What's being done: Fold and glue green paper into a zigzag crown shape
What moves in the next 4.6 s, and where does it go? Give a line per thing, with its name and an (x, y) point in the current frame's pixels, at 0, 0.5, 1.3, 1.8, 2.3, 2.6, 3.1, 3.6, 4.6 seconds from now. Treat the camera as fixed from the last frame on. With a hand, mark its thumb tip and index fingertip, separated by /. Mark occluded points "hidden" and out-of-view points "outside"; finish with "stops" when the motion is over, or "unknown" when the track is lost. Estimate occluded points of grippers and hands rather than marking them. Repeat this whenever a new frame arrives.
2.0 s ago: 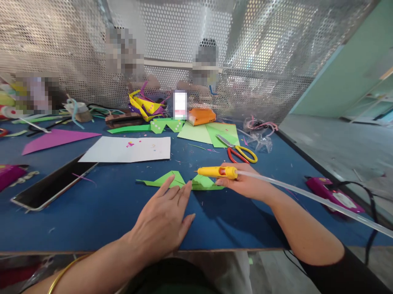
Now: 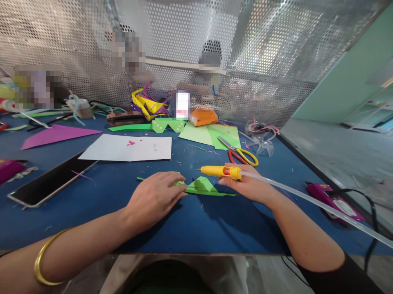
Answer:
yellow hot glue gun: (222, 171) (220, 172) (268, 139) (265, 141) (262, 142) stops
folded green paper crown with two peaks: (191, 188) (187, 186) (184, 184) (185, 185) (179, 181) (183, 183) stops
left hand: (186, 192)/(187, 188) (186, 211)/(188, 194) (183, 215)/(188, 192) (185, 219)/(188, 195) (183, 227)/(186, 201) (181, 221)/(183, 194) (181, 219)/(181, 198) (171, 187)/(172, 191) (177, 204)/(184, 197)
right hand: (218, 180)/(222, 180) (216, 180)/(225, 182) (264, 142)/(269, 138) (247, 142)/(248, 134) (195, 195)/(184, 176) (196, 196)/(186, 178) (193, 197)/(178, 193) (192, 206)/(180, 198) (193, 200)/(183, 196)

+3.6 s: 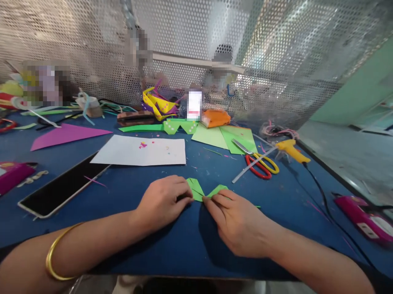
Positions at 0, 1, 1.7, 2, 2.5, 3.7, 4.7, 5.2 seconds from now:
folded green paper crown with two peaks: (201, 194) (202, 192) (201, 191) (203, 193) (204, 193) (204, 192) (209, 194) (210, 194)
left hand: (191, 195)/(192, 200) (200, 216)/(206, 207) (200, 218)/(204, 207) (201, 218)/(204, 206) (202, 217)/(205, 205) (204, 219)/(204, 203) (202, 211)/(206, 201) (206, 219)/(208, 203)
right hand: (216, 219)/(201, 207) (218, 212)/(205, 206) (221, 210)/(206, 203) (223, 207)/(209, 198) (220, 212)/(208, 204) (222, 207)/(209, 199) (237, 185)/(227, 176) (244, 191)/(239, 183)

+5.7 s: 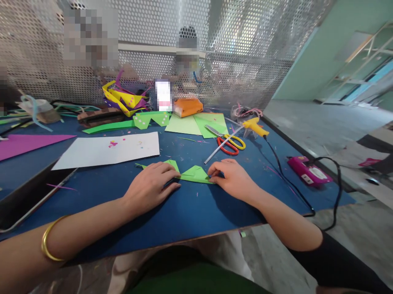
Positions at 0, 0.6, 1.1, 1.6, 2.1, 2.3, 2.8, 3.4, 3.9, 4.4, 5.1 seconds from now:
yellow hot glue gun: (254, 126) (254, 126) (251, 124) (273, 115) (232, 176) (231, 185) (238, 184) (234, 184) stops
folded green paper crown with two peaks: (185, 175) (169, 172) (167, 173) (169, 174) (170, 174) (172, 173) stops
left hand: (180, 182)/(180, 179) (189, 183)/(190, 188) (188, 185)/(191, 187) (189, 185)/(190, 188) (190, 185)/(192, 188) (189, 186)/(193, 189) (186, 187)/(194, 190) (183, 189)/(197, 192) (184, 189)/(193, 192) (185, 187)/(192, 190) (185, 185)/(191, 190)
right hand: (211, 180)/(210, 178) (230, 143)/(228, 139) (253, 133)/(257, 125) (269, 125)/(264, 121) (228, 186)/(231, 185) (228, 194)/(232, 191) (234, 193)/(238, 193) (231, 194)/(239, 195) (231, 195)/(240, 195) stops

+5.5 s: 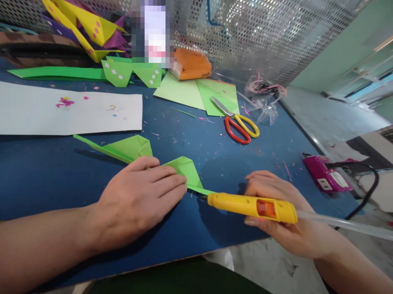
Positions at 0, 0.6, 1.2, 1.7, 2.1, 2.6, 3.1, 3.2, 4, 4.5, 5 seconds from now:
yellow hot glue gun: (254, 207) (265, 187) (278, 106) (271, 101) (279, 107) stops
left hand: (175, 185)/(184, 186) (175, 185)/(184, 186) (179, 185)/(186, 185) (180, 187)/(187, 186) (180, 187)/(186, 185) (182, 188)/(183, 188) (191, 203)/(189, 195) (191, 204)/(188, 195) (192, 207)/(191, 196) stops
right hand: (242, 214)/(256, 215) (253, 195)/(256, 194) (272, 117)/(275, 118) (268, 99)/(271, 96) (207, 185)/(212, 182) (207, 186)/(208, 188) (213, 183)/(215, 179) (223, 183)/(219, 175) (211, 214)/(197, 194) (207, 214)/(194, 187) (228, 198)/(227, 195)

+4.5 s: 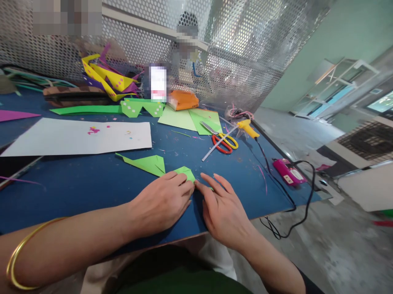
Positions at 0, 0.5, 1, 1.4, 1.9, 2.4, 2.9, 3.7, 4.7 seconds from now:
folded green paper crown with two peaks: (167, 171) (167, 171) (167, 171) (166, 170) (166, 170) (166, 172) (165, 170) (166, 175) (163, 190)
left hand: (193, 198)/(190, 194) (193, 199)/(191, 194) (193, 199)/(193, 194) (192, 199)/(190, 195) (192, 199)/(191, 194) (192, 199)/(189, 197) (192, 204)/(190, 199) (147, 166)/(151, 165) (125, 192)/(122, 198)
right hand: (205, 203)/(194, 184) (218, 189)/(217, 186) (226, 184)/(218, 185) (225, 187)/(220, 197) (208, 202)/(202, 188) (198, 201)/(194, 188) (198, 201)/(194, 192) (202, 190)/(192, 177) (244, 133)/(249, 127)

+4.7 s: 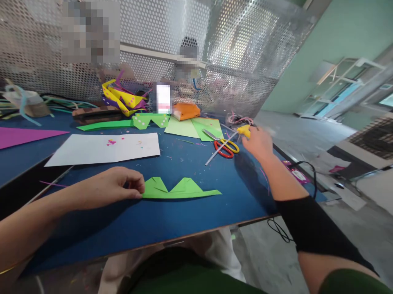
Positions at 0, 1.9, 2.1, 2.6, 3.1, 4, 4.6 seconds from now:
yellow hot glue gun: (244, 131) (269, 110) (252, 120) (176, 186) (173, 195) (172, 199) (172, 200)
folded green paper crown with two peaks: (172, 192) (179, 195) (178, 196) (161, 202) (157, 191) stops
left hand: (141, 193)/(138, 199) (143, 204)/(140, 208) (142, 203)/(141, 208) (133, 206)/(133, 211) (128, 204)/(128, 217) stops
right hand: (245, 138)/(249, 132) (259, 117)/(258, 119) (244, 130)/(243, 128) (173, 198)/(176, 196) (169, 204)/(179, 203) (168, 207)/(177, 205) (167, 208)/(178, 205)

